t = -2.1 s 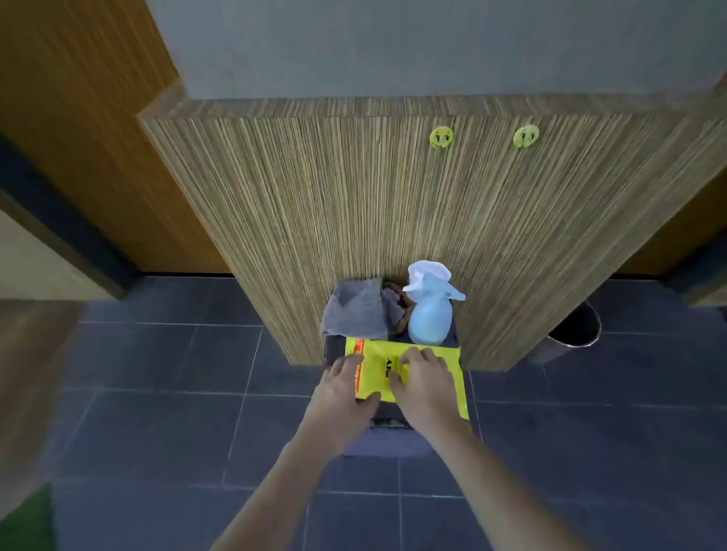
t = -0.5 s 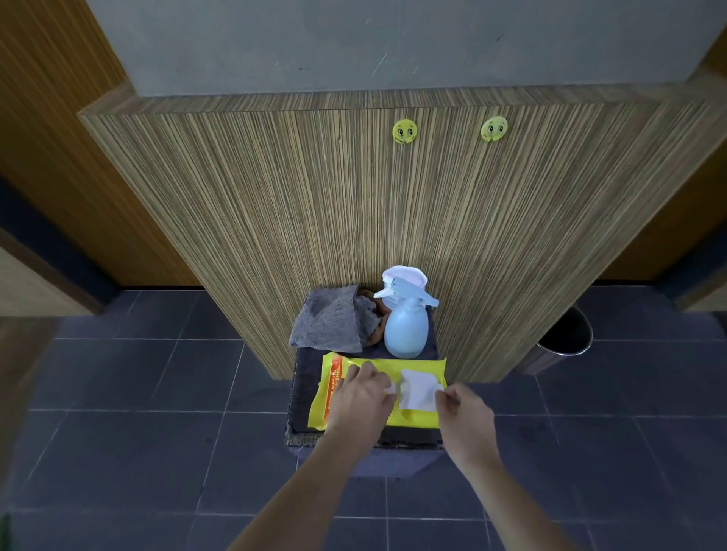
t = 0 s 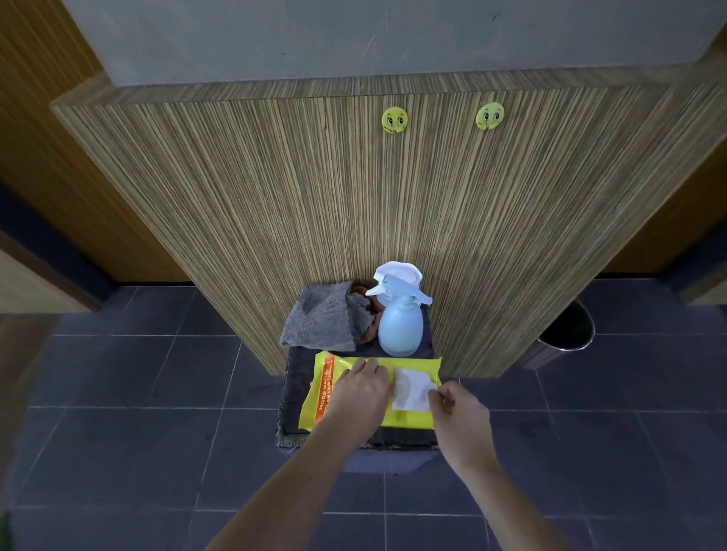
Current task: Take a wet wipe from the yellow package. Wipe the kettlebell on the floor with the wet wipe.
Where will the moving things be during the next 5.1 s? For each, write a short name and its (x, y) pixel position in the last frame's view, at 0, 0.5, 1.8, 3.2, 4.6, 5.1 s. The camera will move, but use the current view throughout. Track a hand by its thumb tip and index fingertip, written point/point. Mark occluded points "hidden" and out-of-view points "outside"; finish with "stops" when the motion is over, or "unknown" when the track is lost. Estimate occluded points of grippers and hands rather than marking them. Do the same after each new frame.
white wet wipe: (390, 384) (387, 373) (292, 371) outside hidden hidden
yellow wet wipe package: (373, 392) (377, 387) (373, 391) (605, 526) hidden hidden
left hand: (378, 398)/(374, 398) (375, 361)/(377, 370) (271, 299)/(275, 308) outside unknown
right hand: (435, 393)/(439, 412) (433, 383)/(432, 398) (335, 433)/(348, 389) outside unknown

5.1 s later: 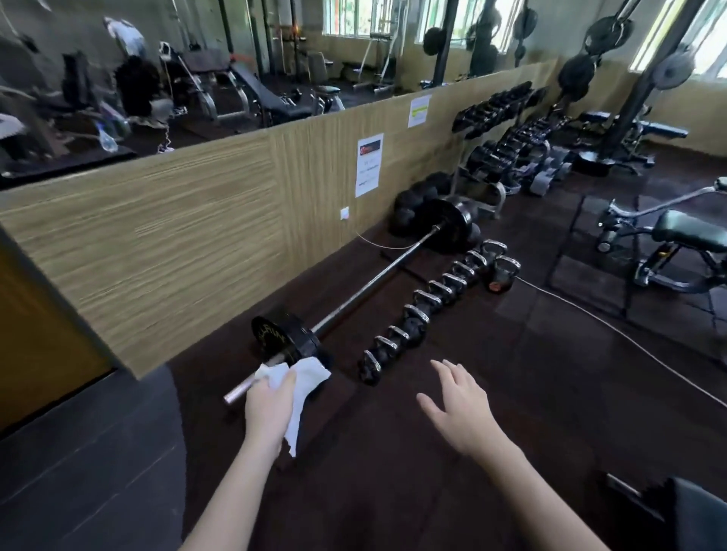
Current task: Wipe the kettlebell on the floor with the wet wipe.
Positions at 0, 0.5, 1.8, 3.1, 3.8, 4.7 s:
white wet wipe: (298, 392) (370, 312) (371, 356) (369, 350) stops
left hand: (292, 371)/(291, 373) (366, 296)/(371, 307) (367, 349)/(364, 348) (372, 357)/(366, 357) (374, 359)/(369, 349) (367, 355)/(362, 353)
right hand: (422, 393)/(436, 360) (436, 298)/(435, 283) (379, 372)/(370, 364) stops

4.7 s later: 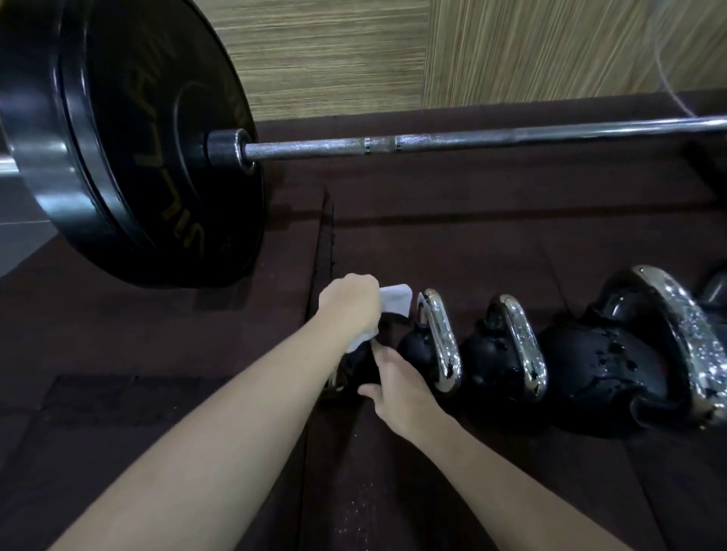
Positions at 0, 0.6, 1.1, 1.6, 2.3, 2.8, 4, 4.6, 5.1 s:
white wet wipe: (389, 303) (340, 348) (347, 321) (331, 303) (333, 349) (351, 332) (342, 358) (379, 306) (329, 389)
small black kettlebell with chrome handle: (357, 361) (361, 349) (363, 357) (353, 346) (361, 352) (363, 357) (364, 355) (353, 373) (366, 368)
left hand: (362, 315)/(359, 300) (345, 363)/(334, 362) (347, 341)/(330, 350) (377, 330)/(372, 330) (341, 369)/(321, 359) (343, 347)/(329, 337) (343, 377)/(324, 362) (366, 301)/(360, 311) (309, 391)/(321, 362)
right hand: (360, 386)/(371, 339) (363, 385)/(377, 336) (367, 381)/(377, 335) (361, 385)/(371, 340) (363, 383)/(378, 337) (362, 381)/(377, 335) (360, 388)/(374, 338) (359, 388)/(375, 337) (401, 419)/(403, 387)

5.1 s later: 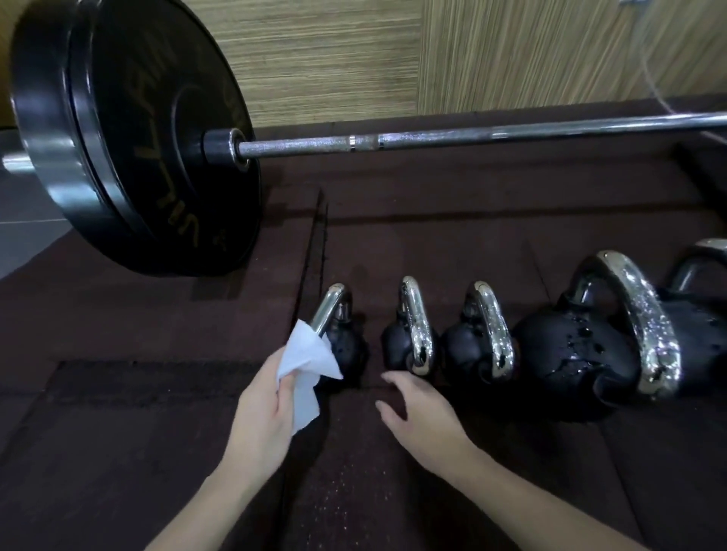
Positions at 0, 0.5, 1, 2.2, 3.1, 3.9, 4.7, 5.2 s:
white wet wipe: (307, 366) (417, 249) (434, 293) (418, 310) (424, 346) (422, 297) (423, 293) (426, 312)
small black kettlebell with chrome handle: (338, 343) (350, 321) stops
left hand: (288, 367)/(300, 341) (399, 259)/(407, 240) (420, 279)/(427, 291) (423, 328)/(424, 333) (417, 382)/(432, 361) (410, 279)/(406, 292) (409, 279)/(419, 296) (429, 335)/(450, 323)
right hand: (379, 401)/(382, 371) (395, 371)/(427, 318) (412, 375)/(426, 324) (414, 373)/(415, 325) (435, 346)/(426, 342) (407, 366)/(420, 320) (412, 375)/(419, 323) (421, 364)/(420, 344)

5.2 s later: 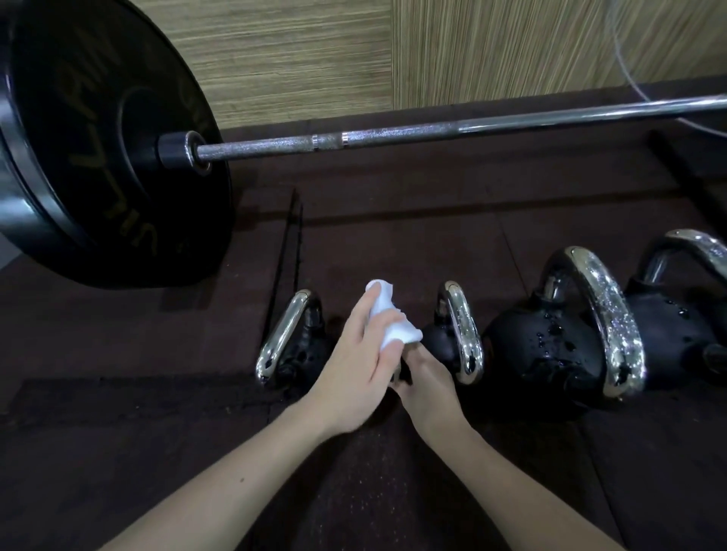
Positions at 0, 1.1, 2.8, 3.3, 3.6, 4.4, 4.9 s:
white wet wipe: (392, 318) (401, 312) (398, 325) (385, 271) (396, 327) (399, 328) (403, 284)
left hand: (395, 341)/(417, 328) (388, 290)/(396, 302) (397, 352)/(406, 325) (377, 280)/(393, 300) (402, 367)/(419, 327) (399, 367)/(410, 337) (380, 279)/(395, 287)
right hand: (395, 369)/(395, 348) (384, 380)/(389, 330) (406, 360)/(400, 339) (386, 378)/(394, 327) (391, 354)/(380, 343) unknown

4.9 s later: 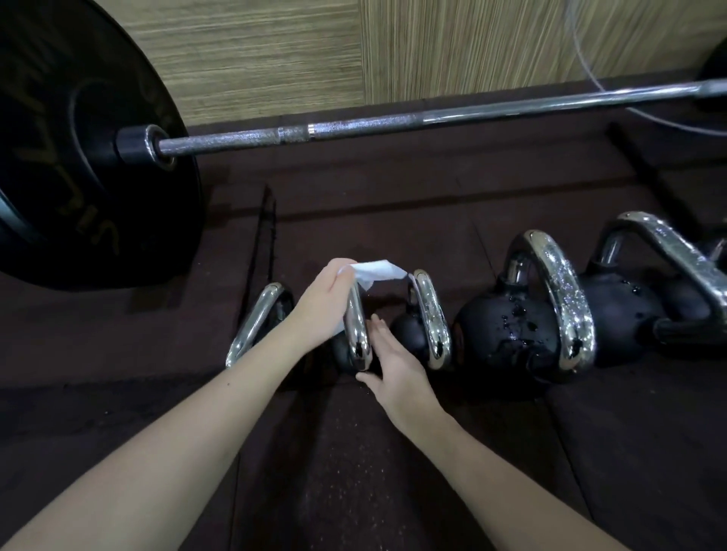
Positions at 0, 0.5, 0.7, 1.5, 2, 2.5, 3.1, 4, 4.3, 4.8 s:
white wet wipe: (373, 274) (387, 235) (441, 241) (447, 340) (448, 312) (444, 309) (451, 334) (441, 303) (439, 279) (434, 305)
left hand: (350, 269)/(365, 277) (352, 239)/(377, 248) (405, 235)/(419, 246) (442, 325)/(437, 324) (438, 279)/(432, 297) (429, 291)/(437, 284) (445, 352)/(447, 328) (448, 307)/(440, 303) (420, 264)/(427, 279) (450, 341)/(441, 294)
right hand: (361, 370)/(369, 316) (414, 402)/(434, 383) (419, 389)/(450, 351) (426, 374)/(442, 340) (427, 374)/(443, 334) (426, 374)/(440, 336) (440, 368)/(435, 357) (429, 373)/(443, 334) (427, 376)/(454, 329) (444, 360)/(439, 348)

